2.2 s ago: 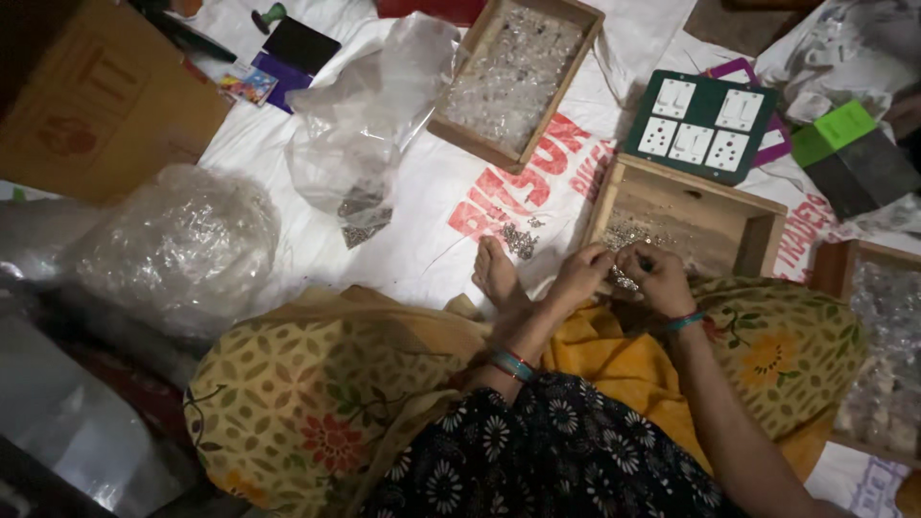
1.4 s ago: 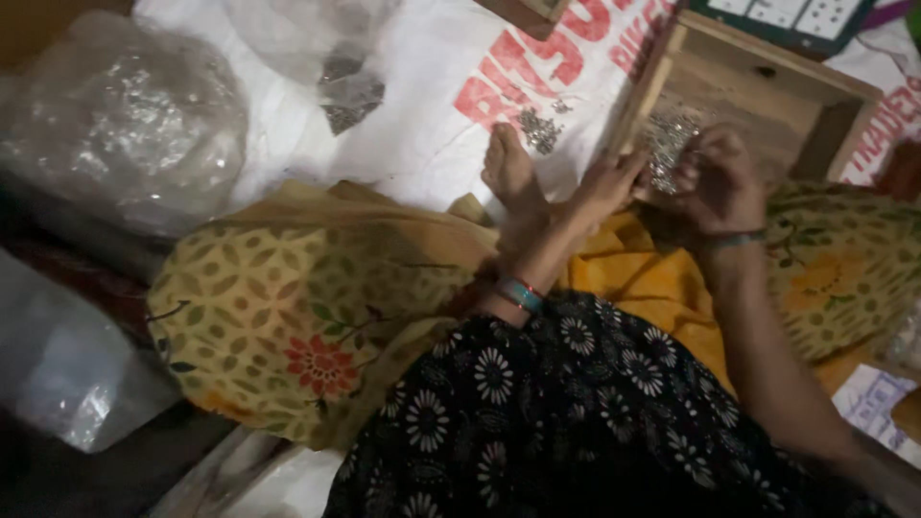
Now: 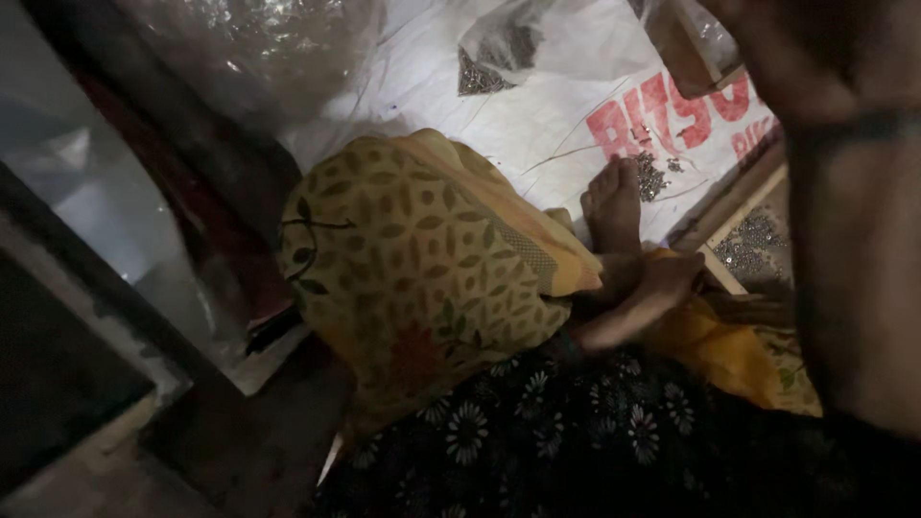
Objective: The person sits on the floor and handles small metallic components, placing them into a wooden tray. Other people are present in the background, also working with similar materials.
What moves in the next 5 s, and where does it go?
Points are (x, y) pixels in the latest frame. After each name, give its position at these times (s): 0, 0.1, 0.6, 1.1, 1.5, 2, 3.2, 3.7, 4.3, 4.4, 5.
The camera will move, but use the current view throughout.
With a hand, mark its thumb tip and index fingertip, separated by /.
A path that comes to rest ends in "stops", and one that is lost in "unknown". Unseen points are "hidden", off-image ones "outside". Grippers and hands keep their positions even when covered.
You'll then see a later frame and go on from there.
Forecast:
handful of small metal screws: hidden hidden (655, 284) (687, 255) (628, 209) (635, 219) (648, 220) (658, 224) (706, 247) (711, 246) (704, 248)
left hand: (715, 253)/(710, 268) (713, 256)/(710, 273) (666, 267)/(673, 275) (710, 248)/(718, 249) (625, 170)/(626, 161) (627, 178)/(624, 166) (672, 214)/(679, 207) (681, 215)/(684, 214) (724, 245)/(717, 248) stops
right hand: outside (786, 80)/(750, 80) outside (875, 471)/(846, 440) (710, 211)/(709, 202) (695, 224)/(701, 206) (701, 209)/(700, 203) (690, 219)/(686, 203) (734, 252)/(739, 236) (740, 254)/(745, 237) (741, 248)/(748, 233)

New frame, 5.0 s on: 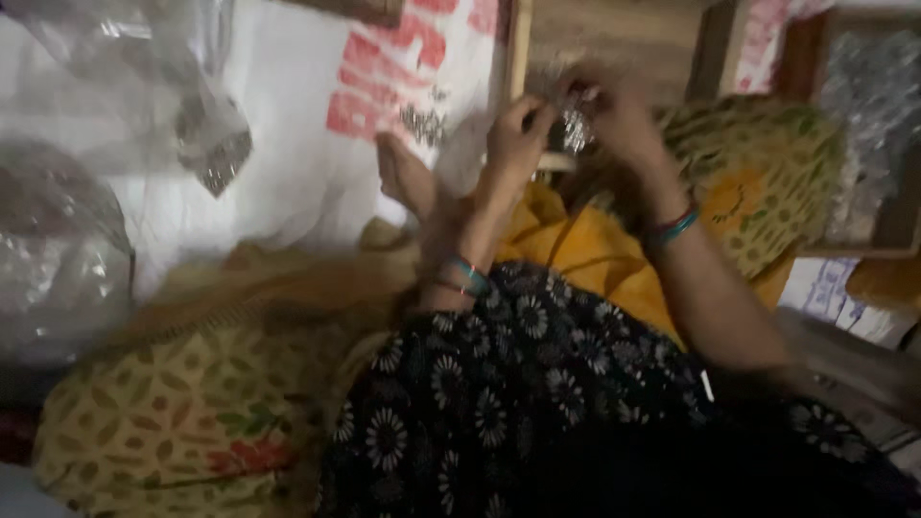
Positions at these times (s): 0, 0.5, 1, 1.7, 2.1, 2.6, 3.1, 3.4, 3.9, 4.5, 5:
handful of small metal screws: (541, 124) (546, 138) (499, 146) (498, 132) (495, 120) (489, 126) (497, 133) (497, 134) (499, 129) (490, 130) (495, 139)
left hand: (552, 107)/(555, 113) (543, 112)/(551, 116) (491, 106)/(507, 116) (494, 105)/(510, 102) (506, 107)/(511, 101) (486, 97)/(494, 108) (502, 104)/(507, 102) stops
right hand: (565, 102)/(557, 85) (575, 97)/(574, 92) (514, 141)/(507, 125) (519, 112)/(513, 102) (521, 104)/(523, 93) (525, 97)/(525, 91) (531, 92)/(541, 75) (523, 97)/(531, 85) (515, 113)/(516, 103) (520, 114)/(503, 103) (509, 103)/(514, 102)

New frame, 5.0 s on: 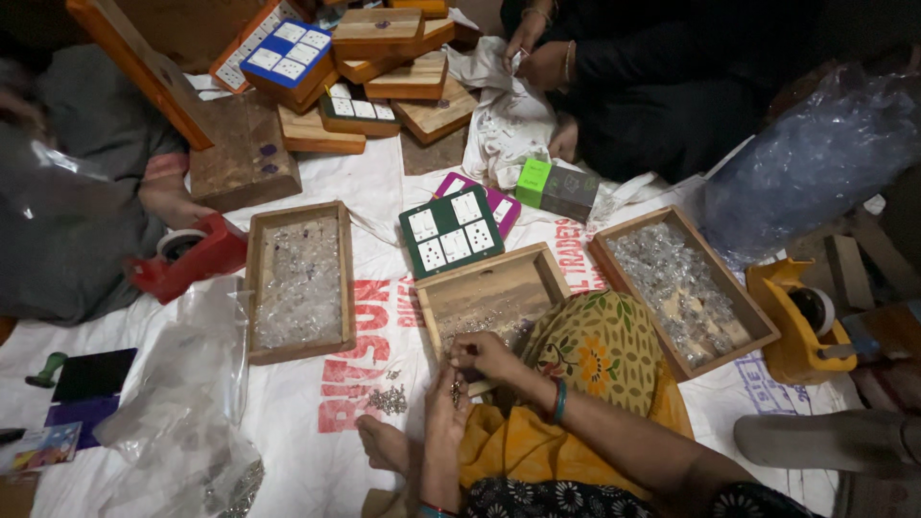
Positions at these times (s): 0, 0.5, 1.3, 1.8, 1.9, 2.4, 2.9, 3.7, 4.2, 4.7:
handful of small metal screws: (456, 390) (466, 356) (458, 350) (454, 354) (455, 354) (451, 354) (454, 355) (456, 353) stops
left hand: (449, 365)/(454, 358) (454, 345)/(456, 344) (461, 329)/(459, 331) (459, 332)/(457, 338) (457, 330)/(457, 336) (455, 331)/(454, 338) (456, 333)/(453, 335) (464, 330)/(464, 335) (471, 332)/(475, 343) (471, 340)/(470, 348)
right hand: (451, 362)/(454, 360) (458, 356)/(449, 337) (468, 344)/(455, 332) (473, 326)/(460, 318) (476, 345)/(450, 333) (469, 323)/(465, 317) (466, 343)/(458, 335) (468, 340)/(461, 340) (470, 339)/(464, 338) (476, 345)/(469, 345)

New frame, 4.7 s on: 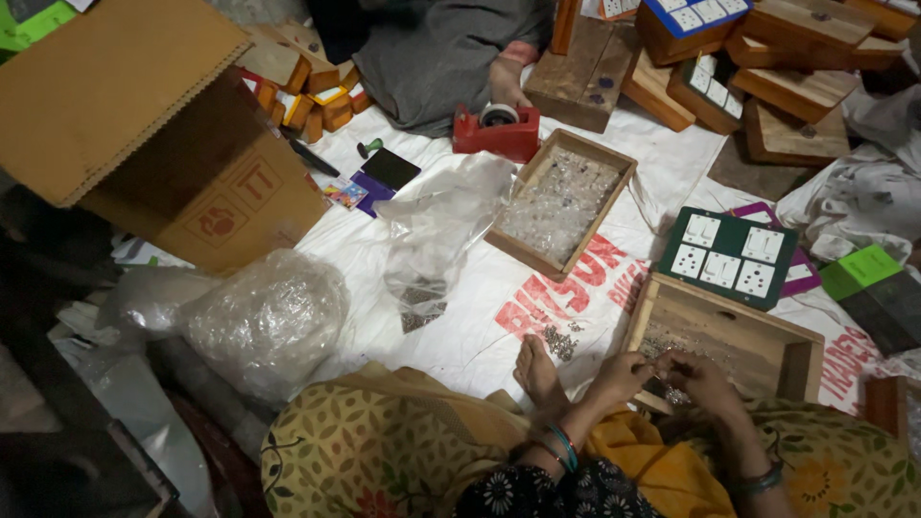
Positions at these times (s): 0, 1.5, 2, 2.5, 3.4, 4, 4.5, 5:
handful of small metal screws: (642, 368) (638, 370) (641, 368) (643, 361) (639, 374) (630, 383) stops
left hand: (660, 365)/(650, 370) (653, 368)/(650, 366) (654, 365)/(652, 363) (659, 357)/(653, 355) (651, 368)/(646, 369) (631, 356)/(640, 378) (647, 371)/(654, 375) (648, 373)/(645, 381)
right hand: (656, 373)/(650, 368) (668, 368)/(655, 362) (657, 380)/(645, 363) (673, 353)/(671, 349) (670, 356)/(655, 367) (636, 387)/(637, 374) (653, 376)/(658, 376) (659, 381)/(660, 371)

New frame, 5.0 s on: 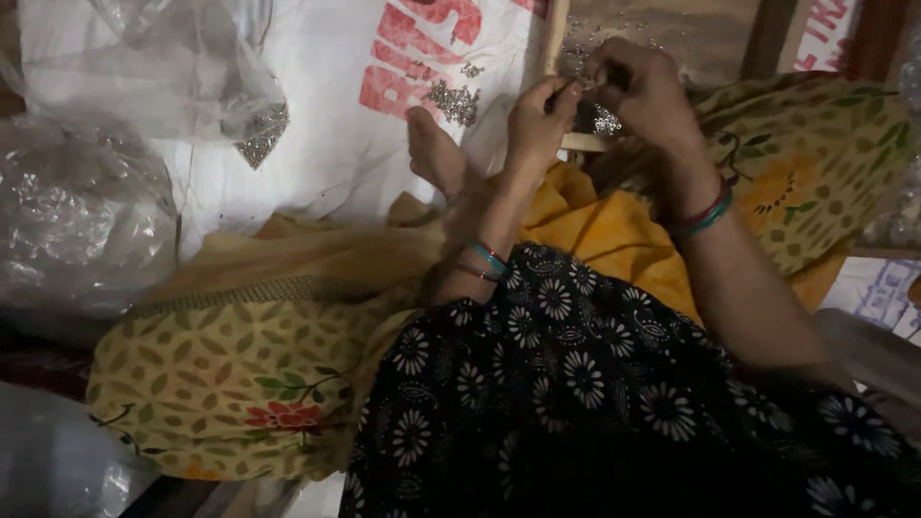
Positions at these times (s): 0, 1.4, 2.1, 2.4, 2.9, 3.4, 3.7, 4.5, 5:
handful of small metal screws: (560, 98) (567, 87) (561, 85) (556, 88) (569, 99) (576, 86) (580, 86) (571, 98) (574, 76)
left hand: (580, 86)/(578, 97) (584, 67)/(576, 62) (579, 73)/(577, 78) (576, 72)/(569, 79) (573, 76)/(576, 98) (588, 61)/(599, 74) (582, 60)/(598, 78) (559, 69)/(568, 95) (590, 66)/(585, 56)
right hand: (593, 93)/(593, 79) (604, 86)/(591, 70) (614, 61)/(615, 52) (615, 54)/(613, 47) (589, 78)/(590, 70) (592, 75)/(582, 61) (597, 62)/(596, 62) (575, 108)/(560, 95) (582, 61)/(575, 57)

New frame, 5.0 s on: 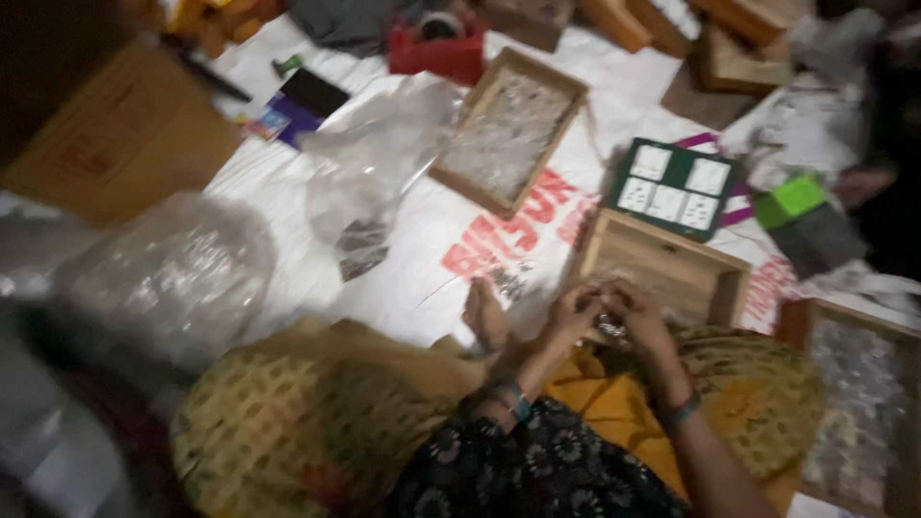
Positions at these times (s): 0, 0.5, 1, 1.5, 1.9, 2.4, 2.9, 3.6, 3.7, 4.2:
handful of small metal screws: (590, 301) (558, 312) (557, 311) (560, 303) (559, 304) (582, 295) (579, 300) (561, 307) stops
left hand: (603, 297)/(599, 290) (571, 307)/(574, 307) (570, 306)/(573, 306) (572, 297)/(572, 292) (571, 298)/(570, 299) (598, 278)/(594, 280) (584, 269)/(592, 279) (573, 301)/(580, 292) (578, 306)/(584, 293) (574, 303)/(579, 305)
right hand: (599, 292)/(594, 288) (583, 297)/(580, 304) (582, 312)/(578, 303) (589, 308)/(587, 292) (583, 303)/(582, 294) (594, 291)/(590, 281) (588, 302)/(582, 296) (580, 295)/(587, 291) stops

